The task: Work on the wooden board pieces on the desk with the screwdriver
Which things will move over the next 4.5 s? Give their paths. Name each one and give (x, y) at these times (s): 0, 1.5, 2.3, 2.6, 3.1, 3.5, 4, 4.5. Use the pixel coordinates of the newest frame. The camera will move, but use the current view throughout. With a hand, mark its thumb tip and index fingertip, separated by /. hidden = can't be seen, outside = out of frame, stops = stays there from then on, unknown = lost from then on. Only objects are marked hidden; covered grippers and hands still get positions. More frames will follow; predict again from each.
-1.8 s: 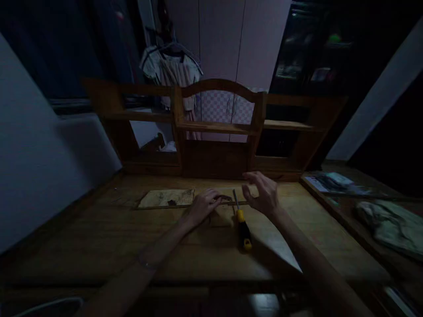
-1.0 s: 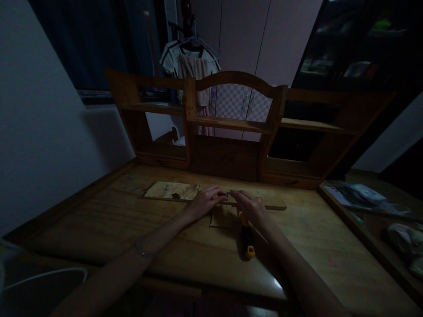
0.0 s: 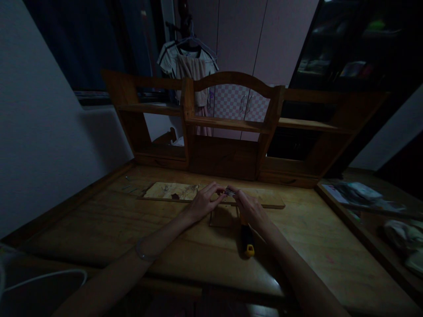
left hand: (224, 195)/(225, 193) (224, 193)/(223, 195) (222, 192)/(224, 189) (223, 193)/(225, 191) (223, 192)/(223, 191) (219, 188)/(221, 188) (150, 180)/(149, 179) (149, 177)/(145, 179)
right hand: (237, 200)/(229, 189) (233, 202)/(223, 198) (230, 201)/(227, 200) (230, 200)/(228, 199) (232, 199)/(229, 199) (233, 196)/(230, 194) (236, 194)/(232, 194) (236, 194)/(234, 194)

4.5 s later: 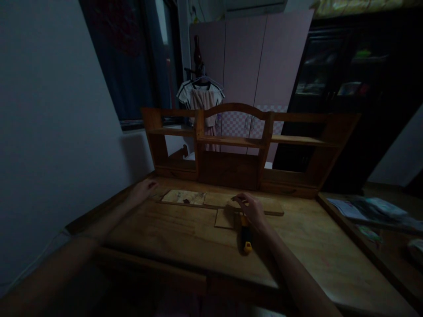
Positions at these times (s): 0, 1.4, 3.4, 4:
left hand: (167, 183)/(164, 186) (146, 185)/(138, 190) unknown
right hand: (237, 199)/(236, 200) (236, 206)/(237, 200) (241, 209)/(237, 204) (241, 209)/(238, 204)

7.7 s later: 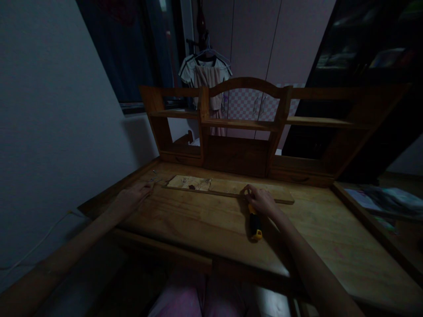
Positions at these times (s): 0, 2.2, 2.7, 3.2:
long wooden board: (226, 188) (152, 170) stops
yellow and black screwdriver: (254, 220) (222, 211) (171, 205) hidden
left hand: (147, 194)/(153, 192) (153, 177)/(160, 165) (156, 169)/(158, 163) (167, 155)/(168, 156)
right hand: (249, 196)/(245, 191) (208, 196)/(208, 195) (153, 192)/(157, 190) (155, 185)/(156, 181)

